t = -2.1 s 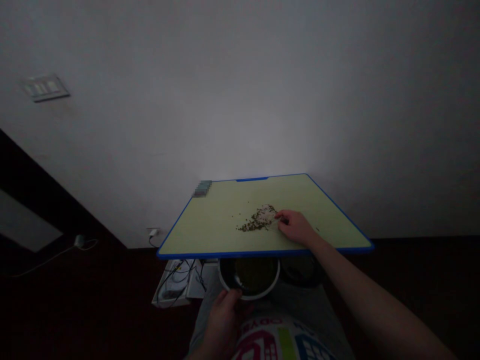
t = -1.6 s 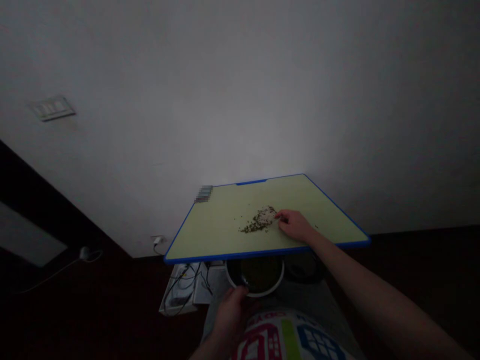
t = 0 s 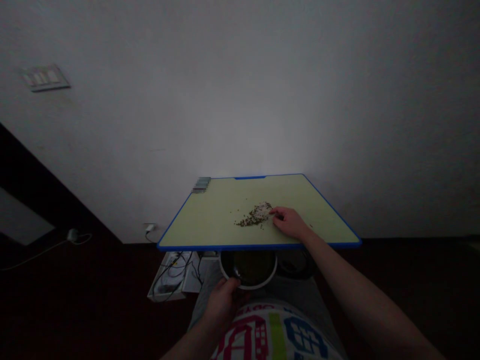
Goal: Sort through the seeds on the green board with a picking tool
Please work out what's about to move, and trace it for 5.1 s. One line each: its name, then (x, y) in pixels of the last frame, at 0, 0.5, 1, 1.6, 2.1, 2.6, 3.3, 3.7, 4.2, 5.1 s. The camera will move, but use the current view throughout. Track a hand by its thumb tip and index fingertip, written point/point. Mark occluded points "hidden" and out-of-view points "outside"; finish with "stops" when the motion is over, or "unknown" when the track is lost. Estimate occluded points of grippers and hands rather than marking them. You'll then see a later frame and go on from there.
clear plastic scraper: (268, 217) (267, 217) (266, 217) (267, 217) (265, 218) (263, 224) (266, 228) (251, 225) (270, 220) (272, 219)
right hand: (276, 219)/(269, 214) (276, 220)/(268, 216) (274, 221)/(267, 216) (274, 219)/(268, 215) (273, 219)/(266, 215) (270, 224)/(263, 219) (272, 230)/(266, 225) (258, 228)/(252, 225) (276, 223)/(270, 220) (278, 221)/(272, 217)

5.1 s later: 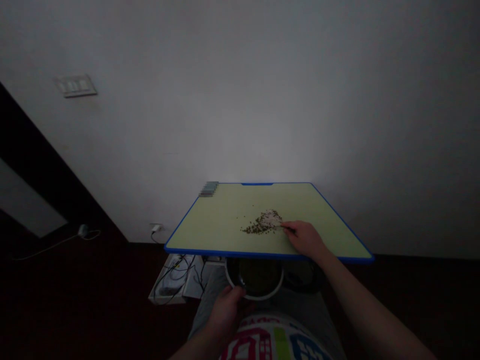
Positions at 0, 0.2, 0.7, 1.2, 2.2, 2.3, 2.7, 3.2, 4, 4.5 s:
clear plastic scraper: (279, 227) (281, 228) (278, 229) (277, 228) (274, 232) (272, 232) (276, 229) (274, 228) (271, 234) (266, 239)
right hand: (286, 229)/(280, 226) (288, 230)/(282, 227) (285, 229)/(279, 226) (283, 230)/(277, 226) (281, 233)/(274, 230) (280, 233)/(273, 230) (282, 230)/(275, 226) (281, 230)/(274, 227) (279, 234)/(271, 230) (270, 237)/(266, 230)

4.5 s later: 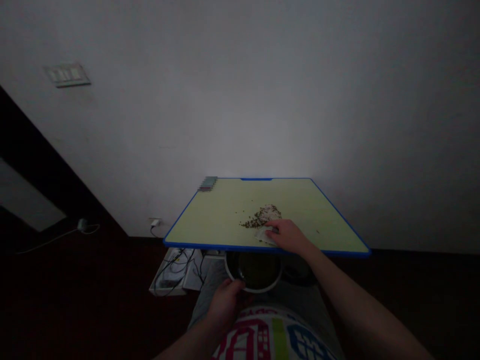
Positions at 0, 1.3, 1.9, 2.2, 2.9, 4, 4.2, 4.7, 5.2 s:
clear plastic scraper: (264, 233) (269, 229) (241, 206) (245, 192) (252, 197) (250, 229) (251, 230) (242, 227) (281, 227)
pile of mixed seeds: (262, 217) (259, 218) (259, 218) (259, 218) (259, 218) (259, 229) (261, 230) (261, 229) (264, 221)
right hand: (268, 231)/(265, 224) (276, 232)/(272, 232) (247, 205)/(241, 204) (249, 191)/(244, 190) (249, 193)/(249, 190) (252, 222)/(245, 226) (252, 222)/(245, 226) (243, 221)/(237, 226) (292, 224)/(283, 224)

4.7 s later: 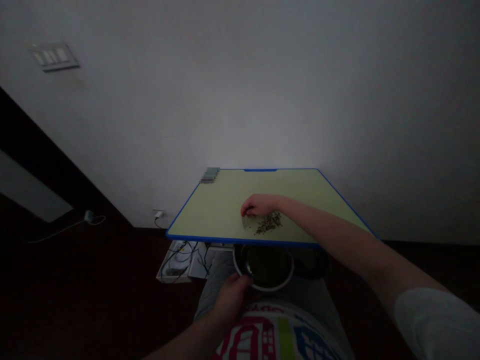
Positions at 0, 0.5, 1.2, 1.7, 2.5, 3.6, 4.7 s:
clear plastic scraper: (247, 220) (289, 220) (288, 217) stops
right hand: (248, 214)/(242, 219) (301, 217)/(291, 217) (296, 216)/(287, 213) stops

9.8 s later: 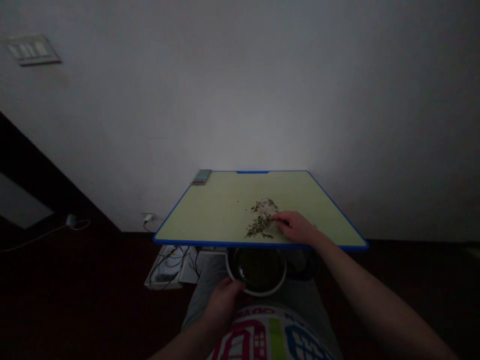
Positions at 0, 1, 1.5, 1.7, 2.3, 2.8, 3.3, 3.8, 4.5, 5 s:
clear plastic scraper: (270, 224) (267, 228) (266, 232) (264, 234) (265, 233) (264, 234) (275, 222) (270, 224) (270, 226) (267, 228)
right hand: (279, 223)/(269, 220) (275, 225)/(265, 222) (272, 229)/(261, 227) (270, 231)/(260, 230) (270, 231)/(260, 230) (271, 232)/(261, 230) (283, 222)/(274, 217) (278, 224)/(269, 220) (277, 227)/(268, 223) (276, 227)/(266, 224)

